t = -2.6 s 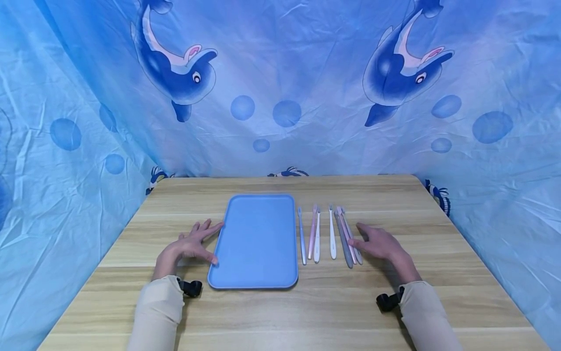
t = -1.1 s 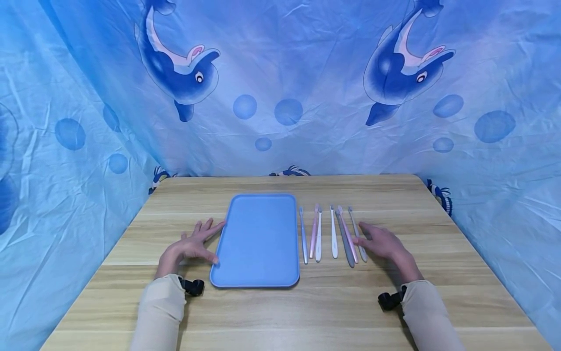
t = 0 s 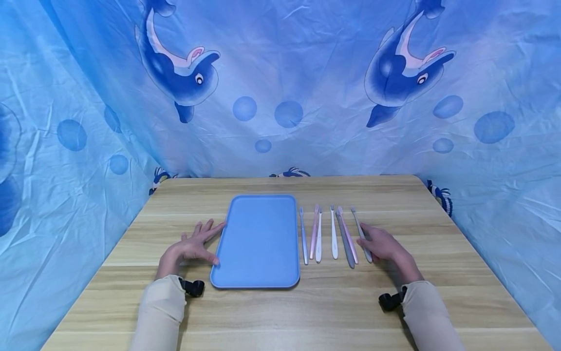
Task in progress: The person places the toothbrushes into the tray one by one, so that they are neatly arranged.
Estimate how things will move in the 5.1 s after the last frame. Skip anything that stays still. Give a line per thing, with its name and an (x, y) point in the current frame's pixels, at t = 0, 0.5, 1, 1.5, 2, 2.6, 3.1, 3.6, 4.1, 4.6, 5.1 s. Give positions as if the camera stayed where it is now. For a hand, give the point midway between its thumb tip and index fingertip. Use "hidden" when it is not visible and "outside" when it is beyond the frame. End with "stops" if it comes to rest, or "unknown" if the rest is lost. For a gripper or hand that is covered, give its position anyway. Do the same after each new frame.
pale grey-green toothbrush: (362, 237) (363, 236) (362, 237) (361, 233) (359, 230) (353, 226) (346, 221) (334, 220) (321, 219) (309, 219) (297, 219)
right hand: (356, 232) (355, 232) (355, 231) (354, 230) (354, 227) (347, 223) (339, 219) (328, 217) (314, 217) (303, 216) (291, 216)

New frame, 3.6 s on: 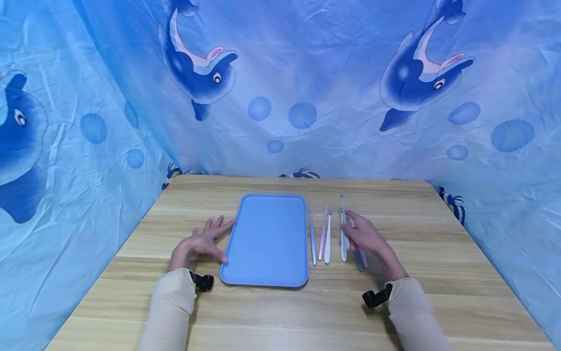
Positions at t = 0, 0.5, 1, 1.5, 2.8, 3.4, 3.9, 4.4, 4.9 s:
pale grey-green toothbrush: (345, 222) (331, 220) (320, 220) (308, 220) (280, 226) (270, 228) (263, 229) (257, 231) (251, 232)
right hand: (338, 218) (325, 218) (314, 217) (302, 216) (274, 222) (263, 224) (256, 225) (249, 227) (243, 229)

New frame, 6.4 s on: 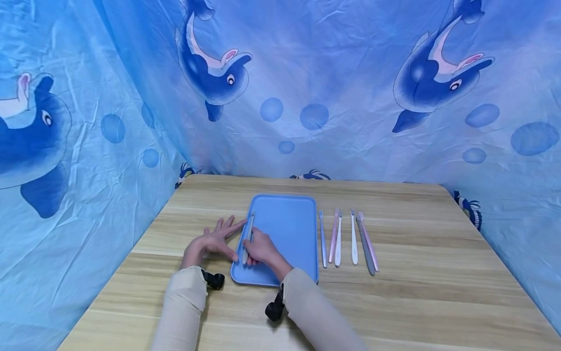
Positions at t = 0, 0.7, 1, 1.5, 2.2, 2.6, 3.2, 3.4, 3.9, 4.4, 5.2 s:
right hand: (238, 238) (239, 241) (239, 241) (238, 240) (242, 232) (246, 230) (254, 229) (256, 228) (268, 224) (281, 224) (303, 225)

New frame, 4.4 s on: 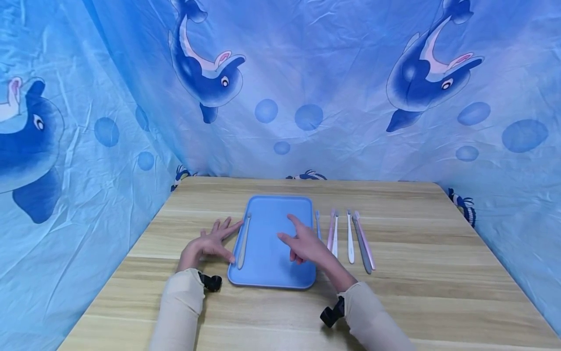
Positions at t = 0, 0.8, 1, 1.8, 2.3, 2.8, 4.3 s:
right hand: (277, 225) (299, 225) (304, 224) (316, 224) (329, 224) (340, 224) (365, 237)

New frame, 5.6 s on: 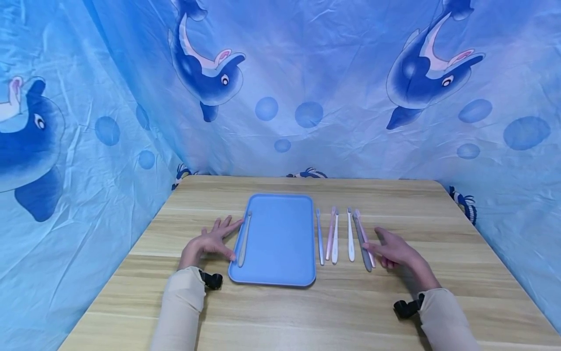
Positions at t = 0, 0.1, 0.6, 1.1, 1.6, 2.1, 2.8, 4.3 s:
pink toothbrush: (366, 239) (366, 239) (367, 237) (372, 236) (377, 239) (376, 239) (375, 239) (363, 225)
right hand: (366, 238) (366, 238) (366, 239) (368, 238) (369, 238) (368, 237) (368, 237) (356, 225)

